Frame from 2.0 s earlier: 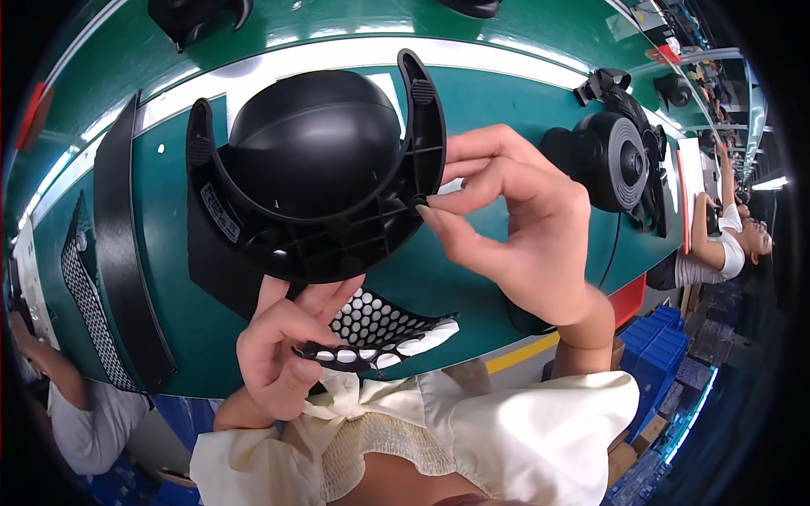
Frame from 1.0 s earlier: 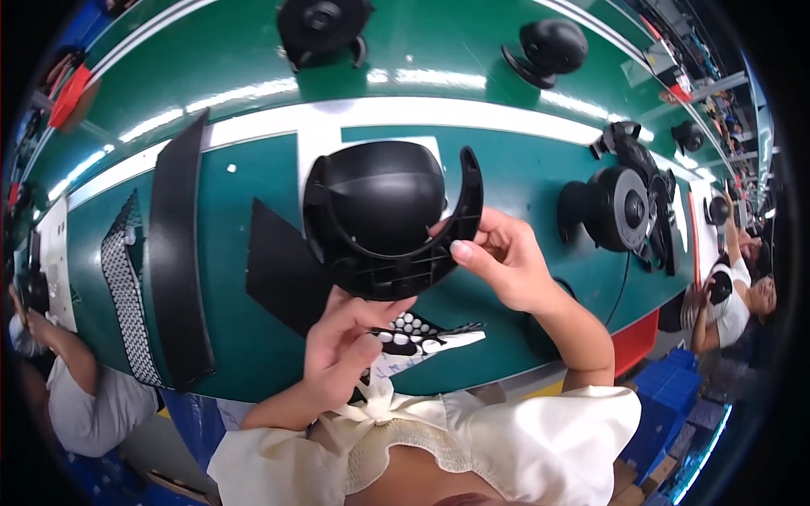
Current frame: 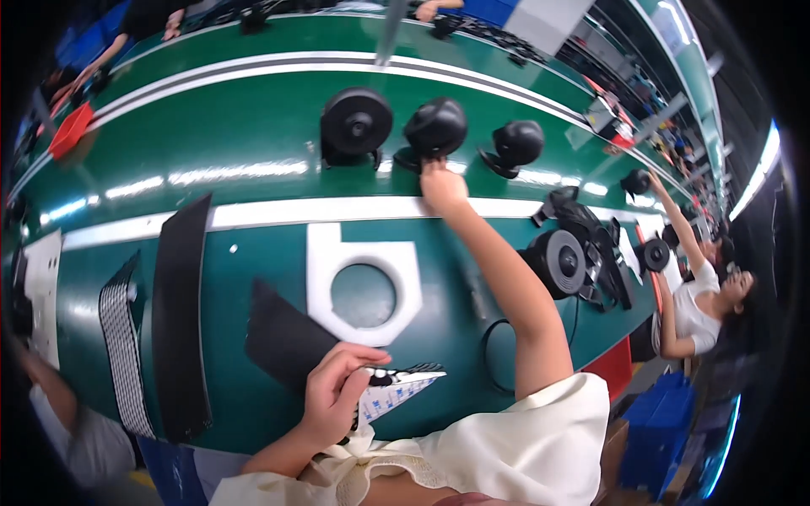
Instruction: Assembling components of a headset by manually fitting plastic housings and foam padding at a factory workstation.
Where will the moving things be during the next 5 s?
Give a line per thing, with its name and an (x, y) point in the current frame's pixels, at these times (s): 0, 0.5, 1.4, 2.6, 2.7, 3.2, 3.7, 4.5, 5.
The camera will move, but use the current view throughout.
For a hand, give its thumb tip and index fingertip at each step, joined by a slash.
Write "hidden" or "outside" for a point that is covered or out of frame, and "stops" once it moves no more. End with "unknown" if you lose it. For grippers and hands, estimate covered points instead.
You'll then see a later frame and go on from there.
black round speaker with crescent base: (434, 132) (517, 158) stops
black round speaker with crescent base: (515, 145) (516, 147) (417, 273) (358, 293) stops
black die-cut adhesive pad sheet: (377, 383) (367, 377) (350, 371) (348, 376) (352, 374) (355, 377) (356, 376) (351, 372) (343, 371)
small round black rubber pad: hidden hidden hidden hidden hidden hidden hidden (376, 374) (342, 245)
left hand: (364, 371)/(369, 379) (329, 355)/(348, 354) (289, 341)/(302, 337) (348, 370)/(333, 354) (350, 378)/(326, 346) (364, 403)/(348, 375) (370, 400)/(352, 381) (376, 413)/(354, 382) (342, 361)/(327, 355)
right hand: (420, 179)/(426, 161) (511, 115)/(548, 123) (440, 197)/(398, 196) (408, 311)/(423, 284) (392, 370)/(397, 340) (372, 401)/(373, 372) (385, 392)/(380, 366) (380, 393)/(380, 385) (347, 293)/(347, 242)

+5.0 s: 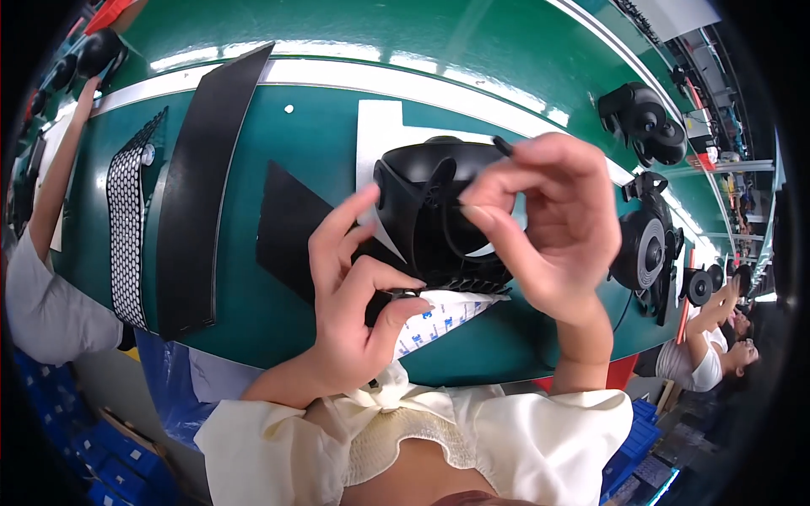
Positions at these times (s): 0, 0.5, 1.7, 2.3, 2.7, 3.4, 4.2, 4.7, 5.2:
black round speaker with crescent base: (439, 202) (436, 201) (440, 206) (449, 202) (459, 202) (463, 208) (463, 208) (449, 193) (444, 197)
small round black rubber pad: (502, 145) (467, 151) hidden (530, 180) hidden hidden hidden hidden hidden
left hand: (426, 297)/(408, 285) (443, 309)/(410, 298) (396, 288)/(386, 281) (380, 275)/(372, 276) (390, 280)/(375, 278) (400, 316)/(391, 282) (419, 340)/(408, 322) (405, 315)/(404, 303) (401, 314)/(392, 307)
right hand: (482, 213)/(518, 144) (454, 205)/(475, 146) (558, 193)/(552, 185) (542, 196)/(544, 186) (546, 216)/(552, 182) (564, 254)/(557, 224) (445, 336)/(449, 315) (449, 278)/(448, 267) (438, 277)/(450, 254)

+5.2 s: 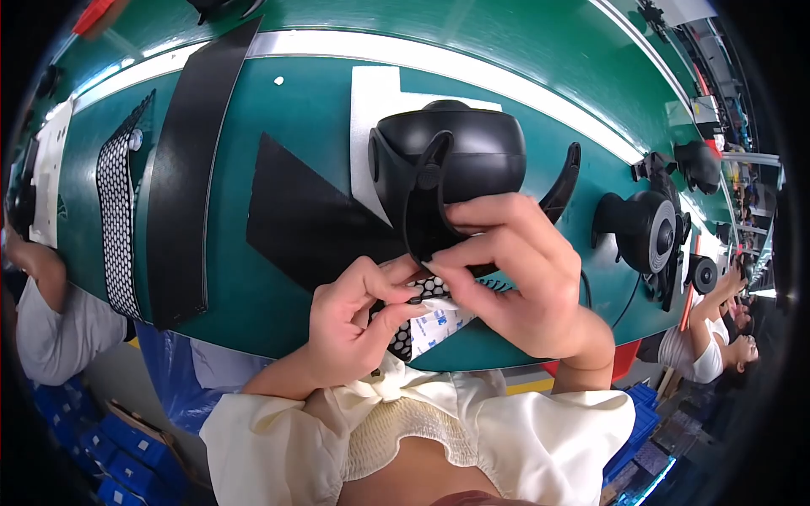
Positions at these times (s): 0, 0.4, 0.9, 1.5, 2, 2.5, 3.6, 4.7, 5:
black round speaker with crescent base: (458, 175) (457, 174) (464, 195) (464, 195) (464, 195) (464, 195) (464, 195) (464, 195) (476, 190)
black die-cut adhesive pad sheet: (421, 314) (429, 313) (342, 330) (107, 439) (112, 359) (176, 284) (380, 406) (346, 337) (435, 345)
small round black rubber pad: hidden hidden hidden hidden hidden hidden hidden (359, 356) (595, 212)
left hand: (408, 304)/(398, 297) (409, 295)/(401, 291) (225, 290)/(240, 283) unknown
right hand: (450, 264)/(465, 240) (447, 258)/(465, 195) (538, 227)/(551, 200) (144, 360)/(107, 290) (173, 363)/(178, 314) (287, 345)/(273, 321) (421, 397)/(422, 378) (434, 386)/(428, 377) (555, 258)/(606, 220)

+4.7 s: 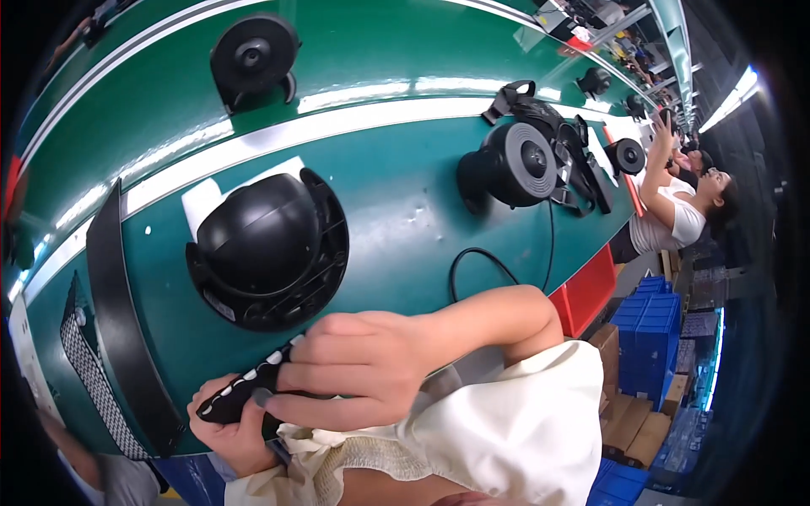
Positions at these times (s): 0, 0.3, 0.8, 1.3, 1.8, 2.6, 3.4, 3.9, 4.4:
black round speaker with crescent base: (268, 247) (280, 239) (253, 255) (257, 254) (249, 253) (254, 254) (263, 250) (254, 259) (256, 253)
black die-cut adhesive pad sheet: (247, 386) (335, 372) (339, 385) (339, 387) (332, 379) (354, 383) (345, 383) (340, 384) (348, 375)
small round black rubber pad: (262, 397) (390, 194) (339, 236) (315, 237) (334, 281) hidden (239, 303) stops
left hand: (266, 394)/(236, 380) (330, 387)/(320, 365) (334, 414)/(330, 391) (337, 415)/(332, 393) (329, 406)/(326, 386) (352, 404)/(346, 390) unknown
right hand: (306, 401)/(280, 391) (381, 253)/(390, 195) (331, 275)/(326, 227) (322, 269)/(304, 239) (328, 297)/(307, 293) (350, 285)/(342, 282) (336, 295)/(320, 295) (342, 297)/(317, 296) (330, 296)/(311, 291)

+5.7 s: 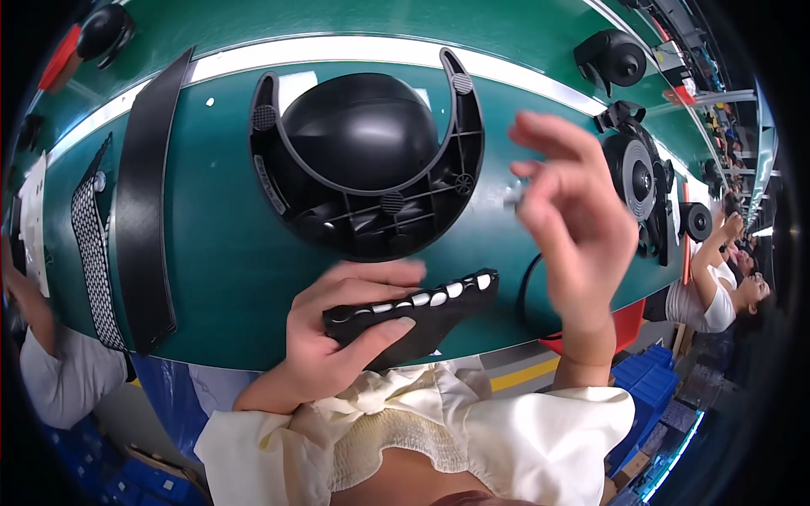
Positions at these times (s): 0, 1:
black die-cut adhesive pad sheet: (411, 316) (384, 300)
left hand: (399, 319)/(397, 289) (366, 317)/(356, 279)
right hand: (500, 220)/(511, 197) (470, 195)/(479, 176)

